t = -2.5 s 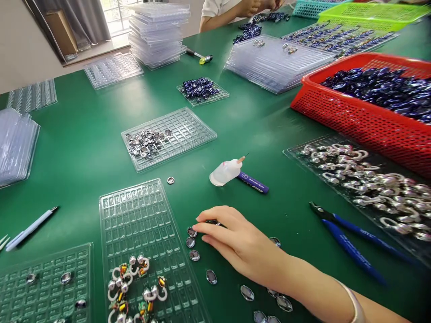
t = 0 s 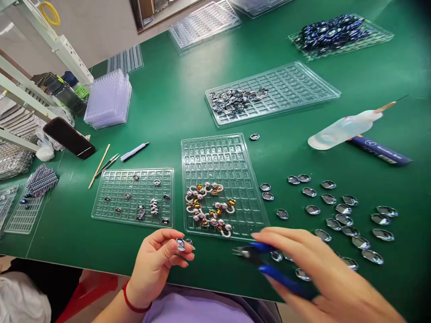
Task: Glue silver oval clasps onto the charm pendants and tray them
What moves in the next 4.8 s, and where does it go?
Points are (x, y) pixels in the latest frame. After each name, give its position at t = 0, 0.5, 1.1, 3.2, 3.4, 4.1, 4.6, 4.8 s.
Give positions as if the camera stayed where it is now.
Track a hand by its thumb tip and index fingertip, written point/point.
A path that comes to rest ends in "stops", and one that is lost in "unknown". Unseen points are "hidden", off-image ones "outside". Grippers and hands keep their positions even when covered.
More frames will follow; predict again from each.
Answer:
blue-handled cutters: (271, 263) (217, 251) (217, 252) outside outside hidden hidden hidden
silver oval clasp: (181, 244) (181, 246) (181, 245) hidden hidden (201, 249) (190, 245) (191, 248)
silver and amber charm pendant: hidden hidden hidden hidden (225, 229) (207, 253) (218, 238) (214, 241)
left hand: (179, 240)/(180, 237) (181, 245)/(183, 238) (182, 243)/(183, 237) (193, 219)/(194, 215) (191, 217)/(192, 216) (207, 251)/(205, 249) (189, 244)/(192, 241) (191, 247)/(198, 246)
right hand: (281, 266)/(260, 235) (218, 251)/(206, 232) (218, 251)/(206, 234) unknown

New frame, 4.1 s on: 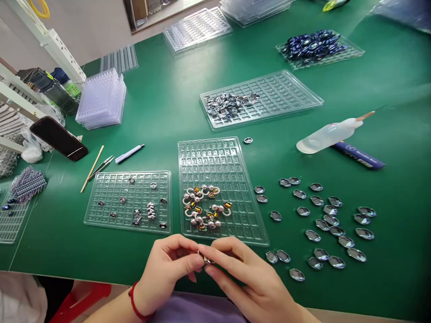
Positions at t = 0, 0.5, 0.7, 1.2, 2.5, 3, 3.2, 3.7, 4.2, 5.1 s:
silver oval clasp: (201, 256) (188, 251) (189, 254) (194, 262) hidden hidden (195, 259) stops
silver and amber charm pendant: (207, 260) (217, 244) (213, 246) (201, 265) hidden hidden (204, 262) (204, 263) (204, 269) (201, 270)
left hand: (207, 258)/(205, 255) (187, 250)/(190, 247) (189, 253)/(196, 251) (200, 273)/(191, 252) (203, 272)/(192, 257) (205, 274)/(191, 259) (199, 266)/(193, 252) (203, 273)/(195, 254) (199, 263)/(196, 253) (201, 265)/(195, 253)
right hand: (218, 261)/(196, 249) (218, 239)/(215, 241) (214, 248)/(211, 255) (208, 267)/(199, 273) (205, 269)/(190, 263) (202, 270)/(189, 268) (205, 266)/(197, 259) (200, 259)/(206, 264) (205, 268)/(206, 275) (214, 270)/(200, 271)

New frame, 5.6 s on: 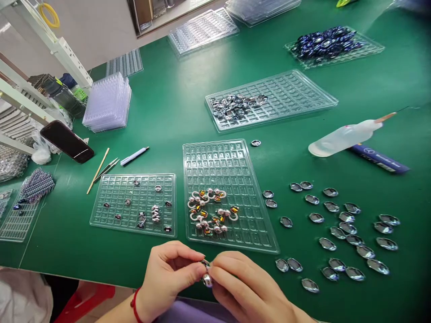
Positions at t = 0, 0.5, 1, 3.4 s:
silver oval clasp: (205, 263) hidden hidden (175, 287)
silver and amber charm pendant: (207, 276) (210, 276) (218, 273) (171, 294)
left hand: (208, 271)/(203, 259) (209, 270)/(205, 262) (217, 277)/(207, 265) (176, 296)/(173, 292)
right hand: (219, 275)/(205, 277) (219, 268)/(208, 276) (210, 266)/(218, 270) unknown

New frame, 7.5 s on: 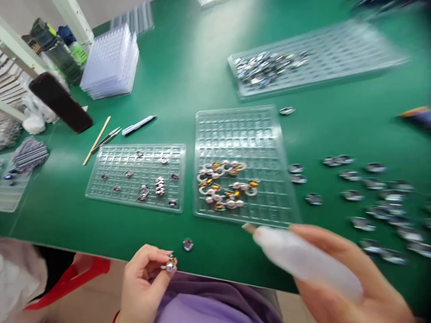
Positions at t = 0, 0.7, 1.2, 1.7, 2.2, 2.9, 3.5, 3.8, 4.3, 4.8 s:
needle-tip glue bottle: (304, 258) (391, 116) stops
silver oval clasp: (172, 257) (170, 261) (171, 266) hidden hidden hidden hidden hidden hidden hidden
silver oval clasp: (188, 244) (188, 244) (187, 259) (190, 277) (189, 277) (191, 285) (197, 291) (201, 292) (209, 307) (200, 280)
silver and amber charm pendant: (170, 265) (166, 269) (169, 275) (183, 287) (184, 296) (193, 306) (203, 315) (208, 318) outside (199, 299)
left hand: (173, 266)/(169, 264) (171, 274)/(165, 257) (174, 278)/(167, 263) (185, 285)/(184, 276) (181, 284)/(191, 281) (183, 297)/(189, 289) (190, 311)/(196, 303) (187, 304)/(197, 297) outside/(209, 291) outside/(188, 271)
right hand: (295, 246)/(301, 213) (252, 232)/(235, 233) (194, 265)/(181, 264) (186, 288)/(186, 287) (183, 290)/(190, 289) (186, 292)/(182, 290) (195, 294)/(189, 306) (193, 306)/(189, 322) outside (199, 283)/(184, 283)

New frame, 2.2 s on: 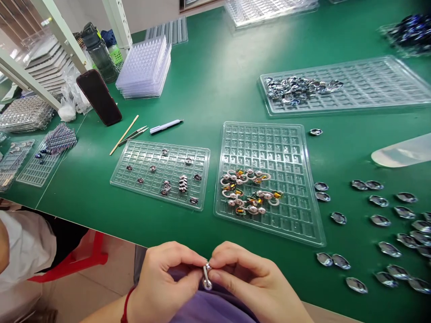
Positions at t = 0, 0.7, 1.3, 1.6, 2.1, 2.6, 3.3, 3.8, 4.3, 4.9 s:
silver oval clasp: (207, 266) (210, 273) (217, 278) (221, 279) (231, 292) (218, 270) (218, 285) (215, 270) stops
silver and amber charm pendant: (206, 278) (216, 287) (228, 294) (233, 297) (245, 314) (221, 283) (223, 301) (219, 283) stops
left hand: (201, 270)/(213, 267) (205, 279)/(214, 271) (214, 290)/(223, 281) (210, 285)/(224, 277) (236, 316)/(240, 271) (227, 301)/(210, 259) (225, 287)/(226, 295) (222, 272)/(225, 284) (220, 270)/(222, 272) (219, 269)/(222, 273)
right hand: (209, 270)/(213, 273) (210, 274)/(204, 274) (221, 275)/(211, 288) (219, 284)/(212, 301) (238, 300)/(223, 312) (221, 270)/(206, 268) (238, 289)/(217, 282) (234, 269)/(234, 281) (238, 266)/(239, 287) (236, 266)/(240, 289)

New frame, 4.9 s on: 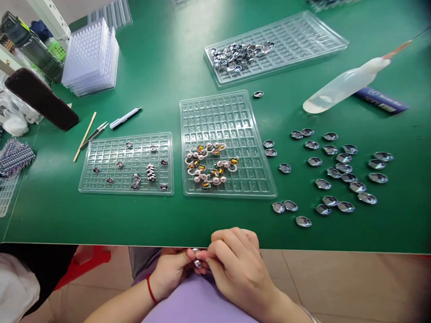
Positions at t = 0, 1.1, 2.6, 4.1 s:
silver oval clasp: (196, 251) (210, 268) (203, 248) (311, 199)
silver and amber charm pendant: (197, 261) (212, 282) (206, 259) (305, 207)
left hand: (195, 250)/(202, 252) (210, 272)/(217, 282) (205, 249)/(206, 250) (206, 268)/(216, 250)
right hand: (208, 243)/(215, 262) (220, 268)/(226, 284) (221, 245)/(223, 263) (340, 203)/(343, 206)

